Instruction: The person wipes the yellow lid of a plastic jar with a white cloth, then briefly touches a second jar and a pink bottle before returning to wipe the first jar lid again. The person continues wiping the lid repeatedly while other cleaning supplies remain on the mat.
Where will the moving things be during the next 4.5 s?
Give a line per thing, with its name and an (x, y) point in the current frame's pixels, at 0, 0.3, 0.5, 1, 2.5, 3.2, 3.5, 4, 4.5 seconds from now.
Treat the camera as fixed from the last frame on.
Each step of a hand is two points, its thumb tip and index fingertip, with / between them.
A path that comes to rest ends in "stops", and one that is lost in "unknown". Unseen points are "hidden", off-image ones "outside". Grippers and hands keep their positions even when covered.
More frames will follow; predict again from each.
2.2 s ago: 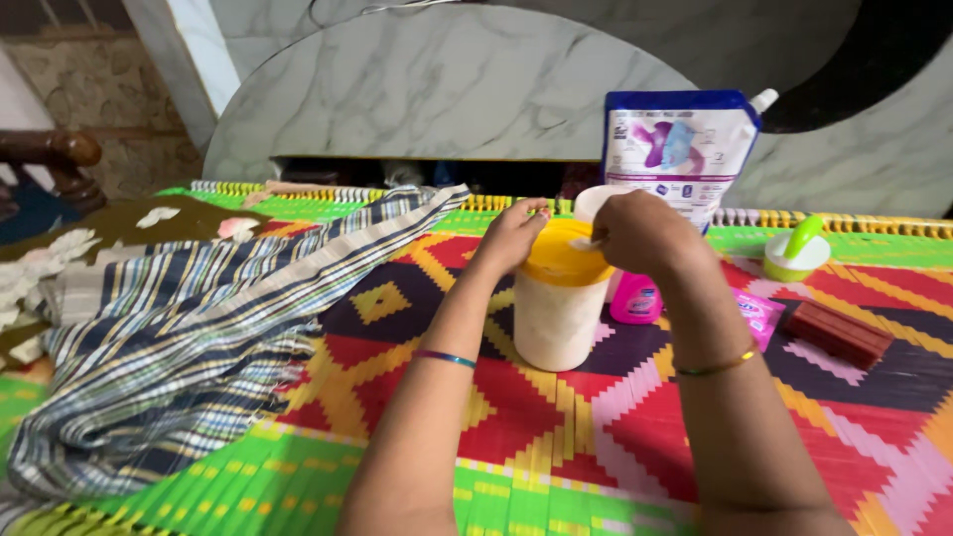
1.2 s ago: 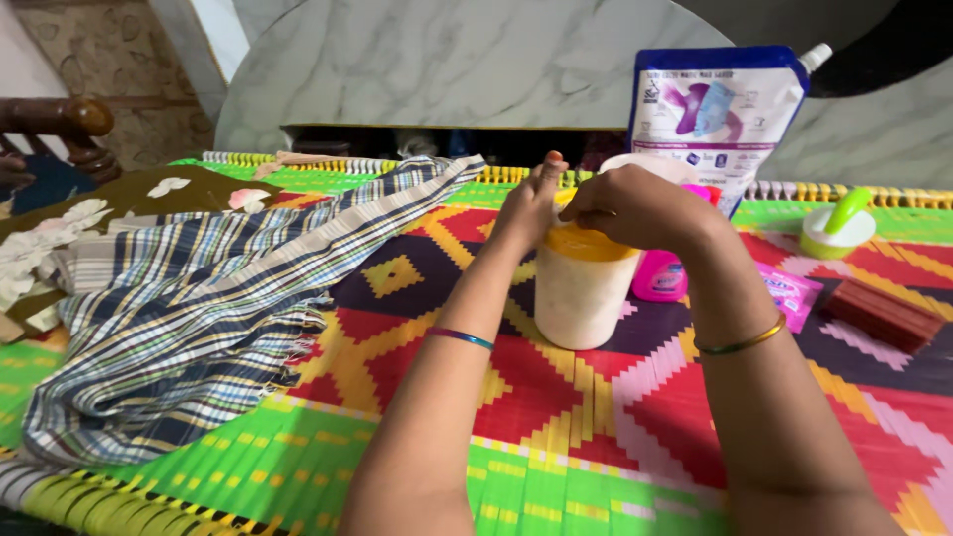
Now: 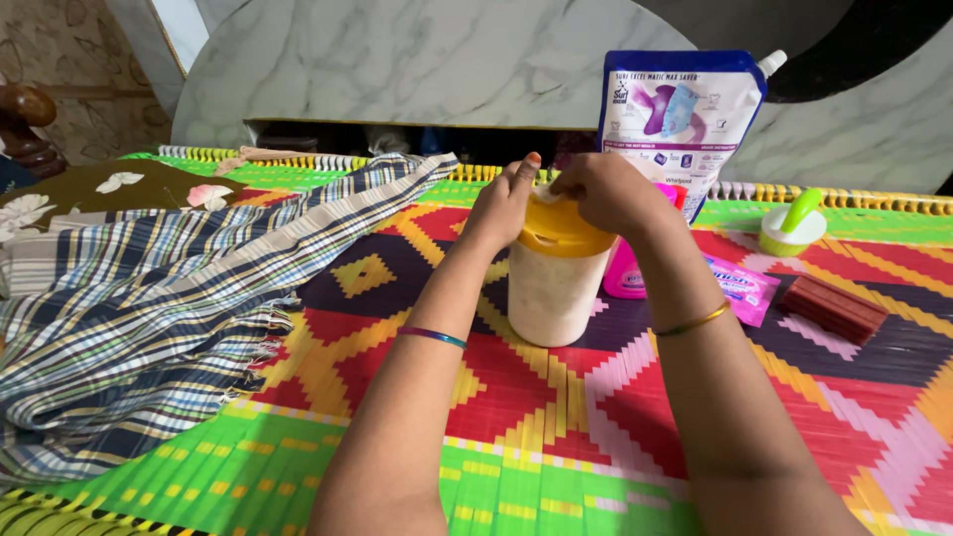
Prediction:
small white cloth: (548, 194) (589, 220) (539, 215) (594, 211) (573, 209) (539, 215) (580, 224) (540, 220) (557, 198)
right hand: (572, 194)/(553, 188) (613, 207)/(597, 209) (571, 208)/(546, 210) (616, 199)/(599, 198) (584, 198)/(580, 187) (549, 214)/(534, 209) (608, 218)/(594, 213) (561, 215)/(540, 213) (585, 198)/(567, 192)

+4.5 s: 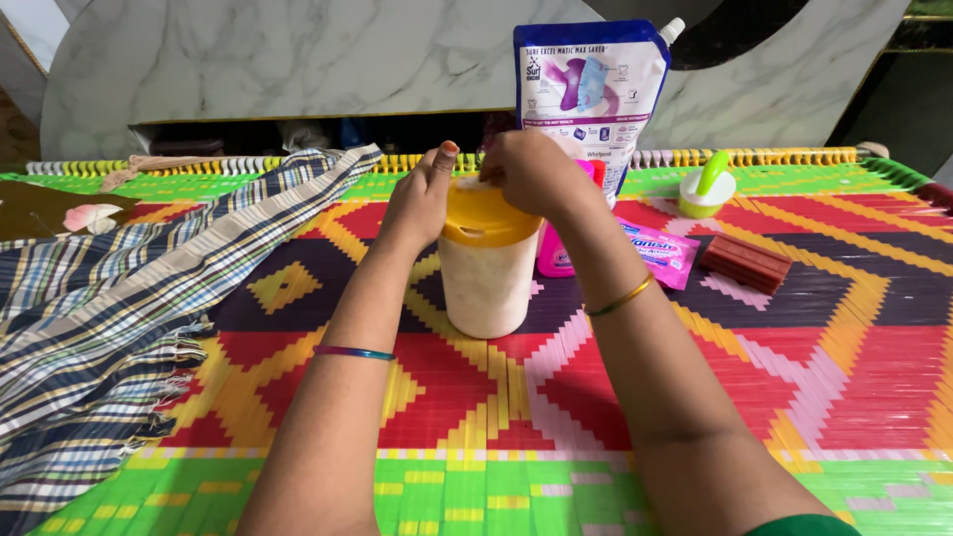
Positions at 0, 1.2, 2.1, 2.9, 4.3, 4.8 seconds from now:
small white cloth: (475, 183) (515, 200) hidden (468, 169) (469, 72) (474, 96)
plastic jar with yellow lid: (488, 264) (490, 258) (489, 256) (487, 254) (469, 143) (477, 168)
left hand: (449, 146)/(446, 148) (448, 144)/(446, 147) (462, 168)/(460, 149) (464, 213)/(453, 161) (444, 171)/(418, 104) (487, 170)/(467, 109)
right hand: (502, 181)/(484, 175) (546, 197)/(535, 190) (483, 172)/(473, 166) (488, 166)/(482, 161) (488, 86)/(476, 76) (493, 119)/(482, 102)

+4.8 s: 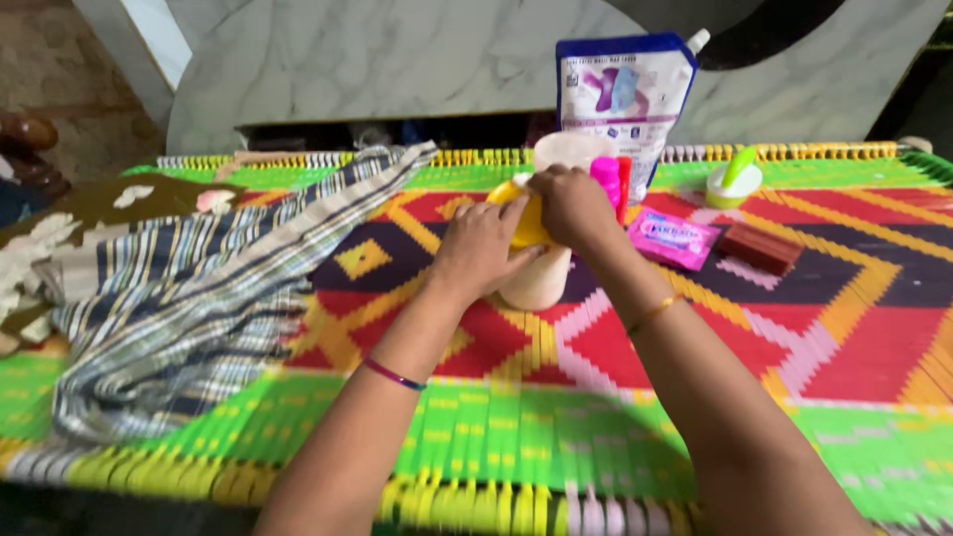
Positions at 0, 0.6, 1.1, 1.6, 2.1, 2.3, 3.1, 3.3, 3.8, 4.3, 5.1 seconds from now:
small white cloth: (523, 179) hidden hidden hidden (582, 276) (574, 262) (571, 275) (567, 268) (583, 296) (588, 292) (594, 287)
plastic jar with yellow lid: (530, 250) (536, 281) (538, 294) (554, 327) stops
left hand: (540, 253)/(518, 195) (570, 277)/(544, 177) (583, 286)/(575, 166) (572, 315)/(570, 210) (556, 326)/(556, 220) (553, 331)/(548, 222) (555, 337)/(549, 215) stops
right hand: (542, 199)/(530, 183) (544, 222)/(533, 209) (553, 255)/(532, 229) (568, 285)/(545, 249) (610, 274)/(591, 275) (597, 270)/(572, 263) (606, 282)/(573, 274) (604, 274)/(571, 268) (617, 290)/(577, 290) (565, 297)/(544, 271) (625, 281)/(589, 283)

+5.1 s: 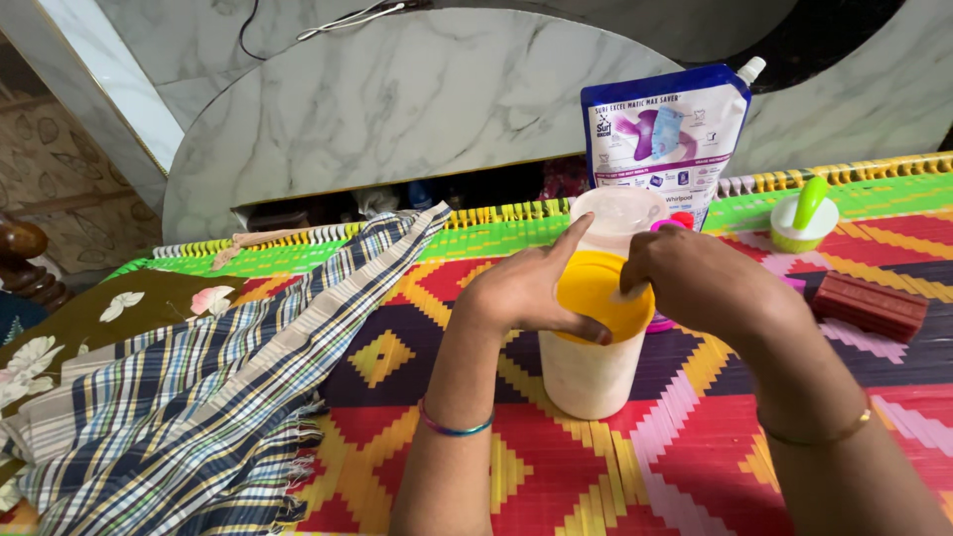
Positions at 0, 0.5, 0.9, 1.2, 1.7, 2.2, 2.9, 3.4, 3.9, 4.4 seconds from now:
small white cloth: (633, 290) (624, 284) (617, 278) (613, 275) hidden hidden (630, 306) (632, 291) (634, 277) hidden
right hand: (667, 284)/(626, 286) (591, 297)/(567, 280) (595, 297)/(571, 282) (647, 273)/(620, 270) (624, 318)/(584, 326) (596, 302)/(569, 282) (660, 300)/(616, 303) (600, 316)/(569, 296) (668, 275)/(625, 274) (606, 315)/(567, 312)

